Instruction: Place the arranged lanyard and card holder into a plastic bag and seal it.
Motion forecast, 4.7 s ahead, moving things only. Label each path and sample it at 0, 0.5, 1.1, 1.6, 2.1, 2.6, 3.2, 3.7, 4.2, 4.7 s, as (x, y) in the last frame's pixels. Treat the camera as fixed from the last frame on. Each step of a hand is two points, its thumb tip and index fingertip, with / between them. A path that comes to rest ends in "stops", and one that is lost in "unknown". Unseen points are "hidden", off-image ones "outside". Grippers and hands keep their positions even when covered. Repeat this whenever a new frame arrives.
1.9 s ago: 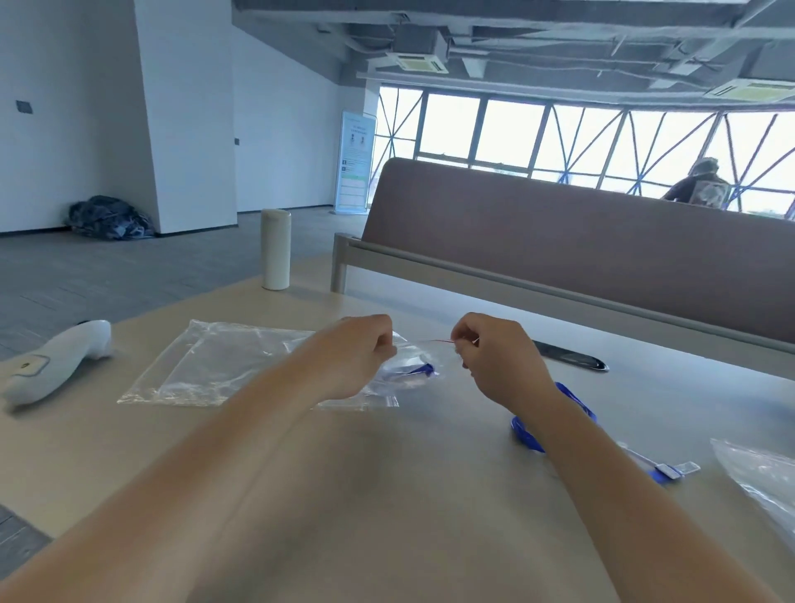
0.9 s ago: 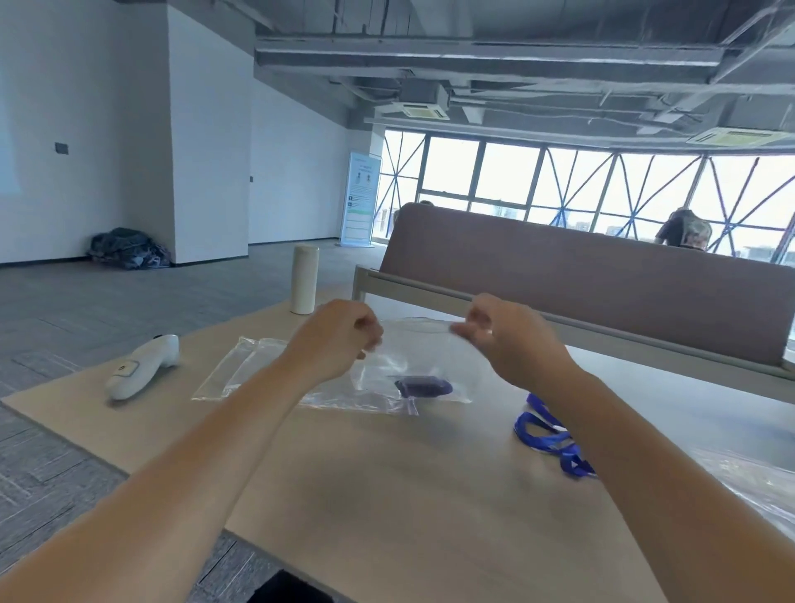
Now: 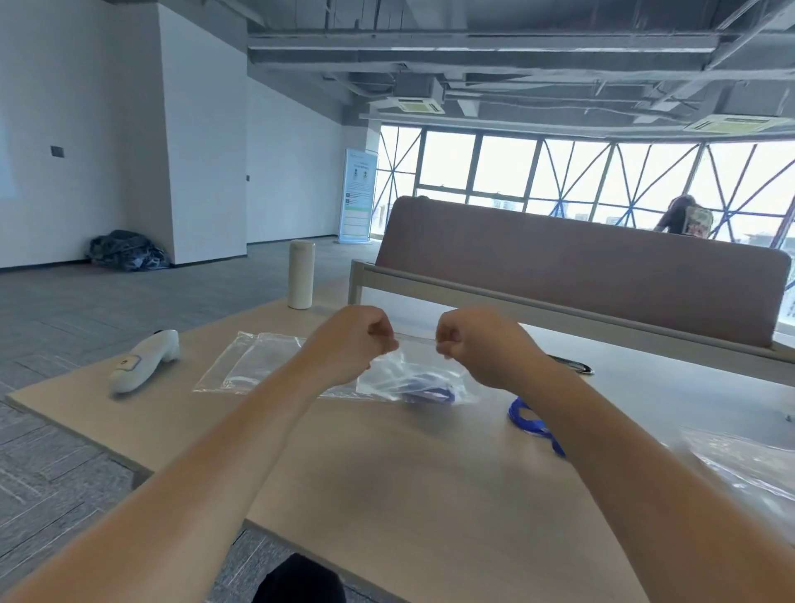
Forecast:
clear zip bag with a lanyard and card holder inside: (416, 375) (424, 383) (415, 388) (419, 390) (427, 391) (425, 394) (439, 359) (493, 305) (742, 356) outside
left hand: (397, 341)/(389, 345) (395, 334)/(395, 341) (391, 339)/(390, 348) (414, 350)/(409, 328) (406, 352)/(400, 359) (374, 358)/(365, 361) (376, 311)/(380, 313) (423, 226)/(430, 230) (584, 195)/(585, 201) outside
right hand: (442, 339)/(441, 345) (421, 343)/(421, 344) (417, 344)/(415, 350) (460, 362)/(447, 361) (473, 360)/(467, 364) (489, 360)/(488, 369) (506, 314)/(500, 323) (572, 240)/(561, 246) outside outside

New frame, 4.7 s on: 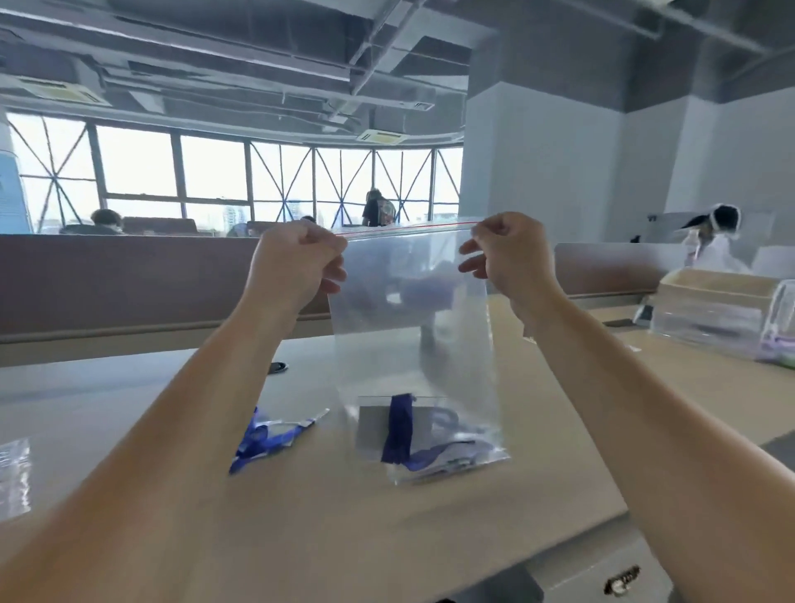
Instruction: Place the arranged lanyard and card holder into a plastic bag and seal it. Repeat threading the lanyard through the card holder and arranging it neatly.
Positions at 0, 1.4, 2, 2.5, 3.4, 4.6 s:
clear zip bag with a lanyard and card holder inside: (416, 354) (416, 415) stops
blue lanyard: (263, 439) (263, 439) (263, 439) (229, 437) (185, 475) (177, 469)
clear card holder with white card: hidden hidden (264, 428) (245, 436) (213, 451) (176, 411)
left hand: (339, 240)/(338, 248) (357, 364)/(350, 356) (226, 397)/(230, 401) (182, 426)/(185, 429) (181, 461)/(194, 463) (144, 408)/(141, 418)
right hand: (477, 229)/(471, 233) (398, 354)/(402, 345) (260, 410)/(263, 393) (235, 463)/(255, 441) (204, 462)/(235, 439) (199, 409)/(210, 387)

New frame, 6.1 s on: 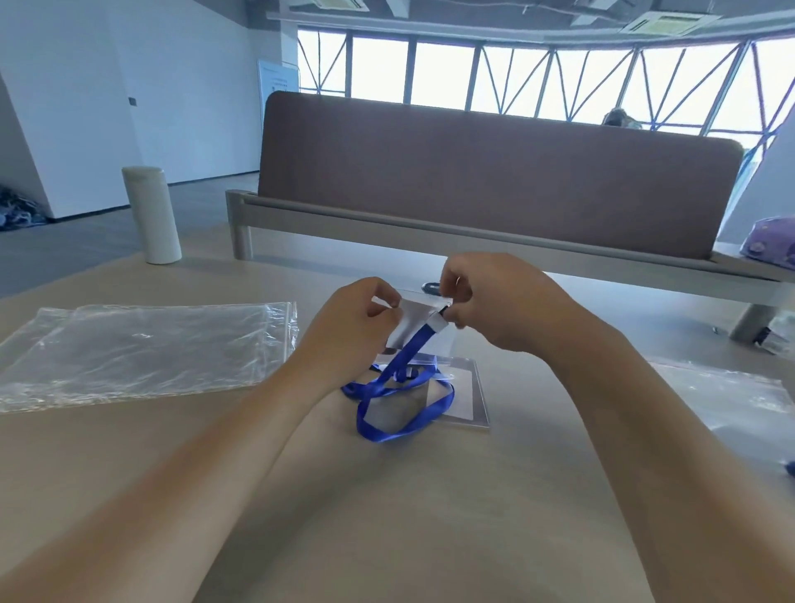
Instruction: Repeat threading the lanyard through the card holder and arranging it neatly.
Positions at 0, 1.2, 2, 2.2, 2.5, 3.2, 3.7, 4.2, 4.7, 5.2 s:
blue lanyard: (404, 379) (402, 369) (396, 310) (395, 345) (400, 367) (376, 289) (376, 287) (403, 365) (393, 338) (390, 334)
clear card holder with white card: (420, 326) (417, 328) (392, 255) (420, 313) (416, 382) (370, 291) (386, 261) (418, 385) (406, 350) (405, 344)
left hand: (390, 304)/(402, 304) (389, 285)/(386, 295) (355, 246)/(359, 245) (379, 281)/(377, 278) (408, 326)/(405, 324) (347, 257)/(344, 262) (348, 255)/(344, 255) (413, 331)/(406, 331) (402, 302)/(387, 307) (394, 296)/(381, 304)
right hand: (443, 310)/(442, 300) (414, 276)/(436, 268) (413, 326)/(410, 327) (430, 321)/(410, 321) (445, 303)/(438, 309) (403, 282)/(398, 297) (396, 325)/(382, 336) (440, 331)/(436, 334) (411, 297)/(404, 303) (409, 301)/(392, 308)

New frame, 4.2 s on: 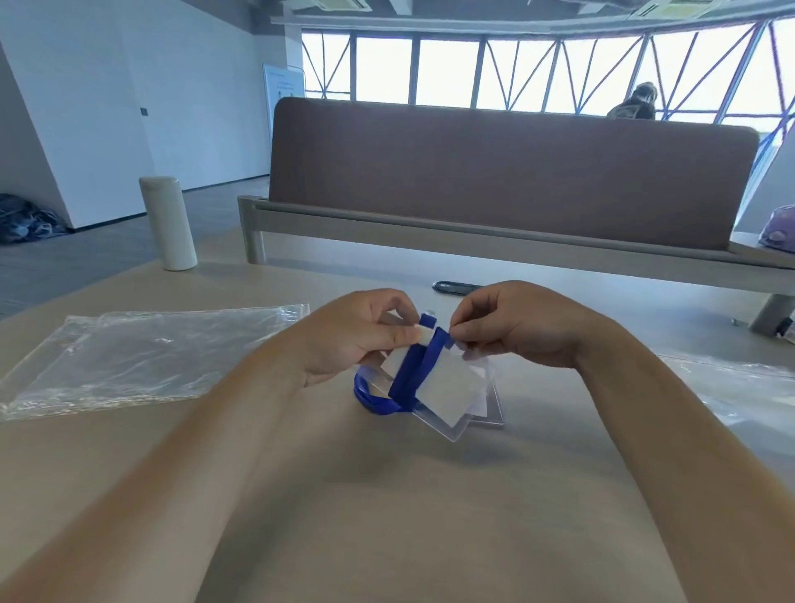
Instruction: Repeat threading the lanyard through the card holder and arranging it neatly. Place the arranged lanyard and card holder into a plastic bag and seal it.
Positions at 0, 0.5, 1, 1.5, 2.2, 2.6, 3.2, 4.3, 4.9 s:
clear zip bag with red seal line: (174, 354) (174, 354) (174, 354) (174, 354) (174, 354) (174, 354) (174, 354) (172, 357) (190, 339)
blue lanyard: (416, 364) (406, 337) (402, 334) (404, 339) (405, 341) (406, 333) (377, 339) (347, 338) (348, 327)
clear card holder with white card: (432, 383) (419, 350) (417, 343) (420, 348) (417, 355) (413, 340) (394, 357) (363, 347) (368, 341)
left hand: (425, 331)/(418, 330) (413, 302)/(399, 308) (405, 296)/(393, 304) (407, 297)/(396, 307) (410, 309)/(403, 315) (410, 304)/(402, 310) (380, 310)/(357, 319) (318, 369)/(281, 348) (297, 336)/(285, 336)
right hand: (452, 330)/(448, 333) (422, 297)/(416, 303) (421, 301)/(404, 309) (407, 312)/(407, 311) (405, 321)/(409, 297) (409, 311)/(406, 297) (377, 320)/(381, 309) (347, 323)/(347, 312) (347, 310)/(346, 298)

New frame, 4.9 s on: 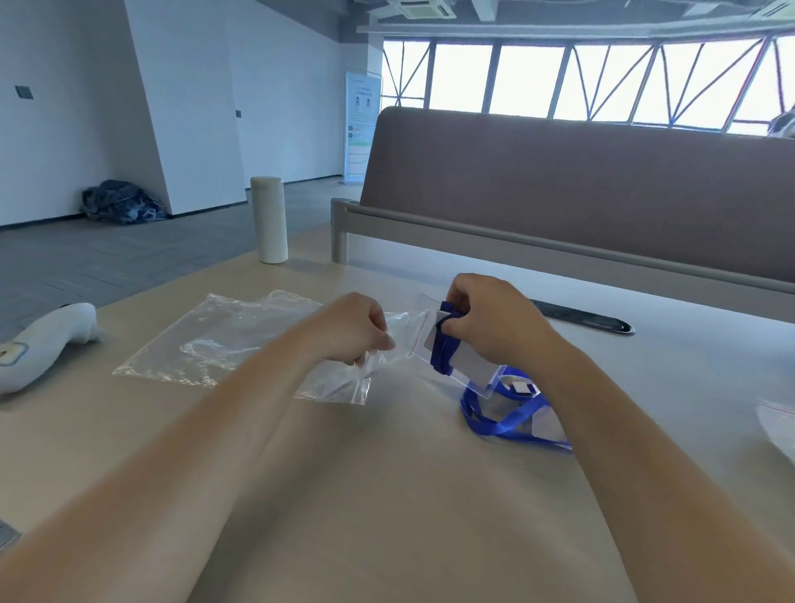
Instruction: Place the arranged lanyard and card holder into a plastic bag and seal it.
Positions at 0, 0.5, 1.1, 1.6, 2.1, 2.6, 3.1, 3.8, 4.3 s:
clear zip bag with red seal line: (298, 333) (332, 335) (309, 334) (324, 328) (307, 329) (299, 330) (301, 331) (310, 336) (356, 343)
blue lanyard: (443, 339) (440, 334) (419, 354) (423, 337) (398, 340) (402, 335) (408, 322) (397, 336) (409, 360)
clear card holder with white card: (462, 356) (462, 357) (439, 380) (439, 358) (405, 361) (411, 348) (404, 336) (385, 340) (393, 357)
left hand: (390, 342)/(379, 340) (392, 332)/(389, 342) (398, 307)/(402, 324) (402, 319)/(409, 333) (390, 309)/(400, 322) (396, 298)/(402, 312) (390, 287)/(404, 299) (379, 289)/(389, 302) (392, 368)/(360, 368)
right hand: (443, 322)/(444, 310) (439, 308)/(447, 294) (416, 328)/(427, 316) (429, 307)/(443, 308) (408, 334)/(402, 325) (429, 314)/(418, 308) (421, 307)/(407, 306) (427, 311)/(431, 269) (455, 307)/(443, 313)

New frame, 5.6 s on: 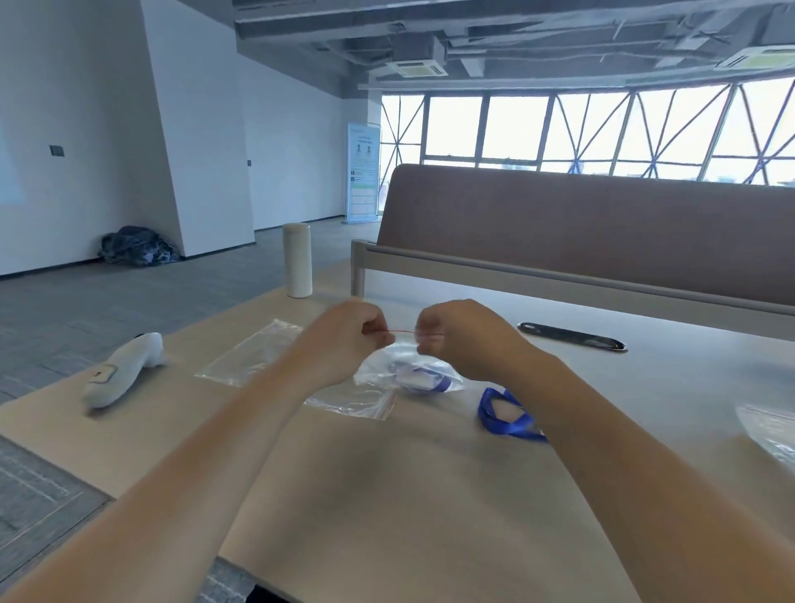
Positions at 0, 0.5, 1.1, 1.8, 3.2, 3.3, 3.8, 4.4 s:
clear zip bag with red seal line: (404, 366) (406, 371) (417, 378) (416, 367) (432, 363) (431, 361) (418, 367) (428, 339)
blue lanyard: (425, 379) (428, 383) (439, 390) (430, 381) (425, 379) (424, 376) (423, 384) (430, 368)
left hand: (391, 333)/(380, 343) (386, 334)/(381, 341) (388, 338)/(389, 343) (400, 329)/(388, 316) (412, 331)/(403, 336) (410, 331)/(402, 336) (357, 343)/(342, 355) (353, 297)/(359, 304)
right hand: (421, 342)/(419, 340) (401, 335)/(399, 341) (395, 337)/(395, 345) (429, 338)/(429, 343) (463, 335)/(468, 342) (463, 333)/(472, 342) (485, 330)/(489, 340) (505, 292)/(499, 298)

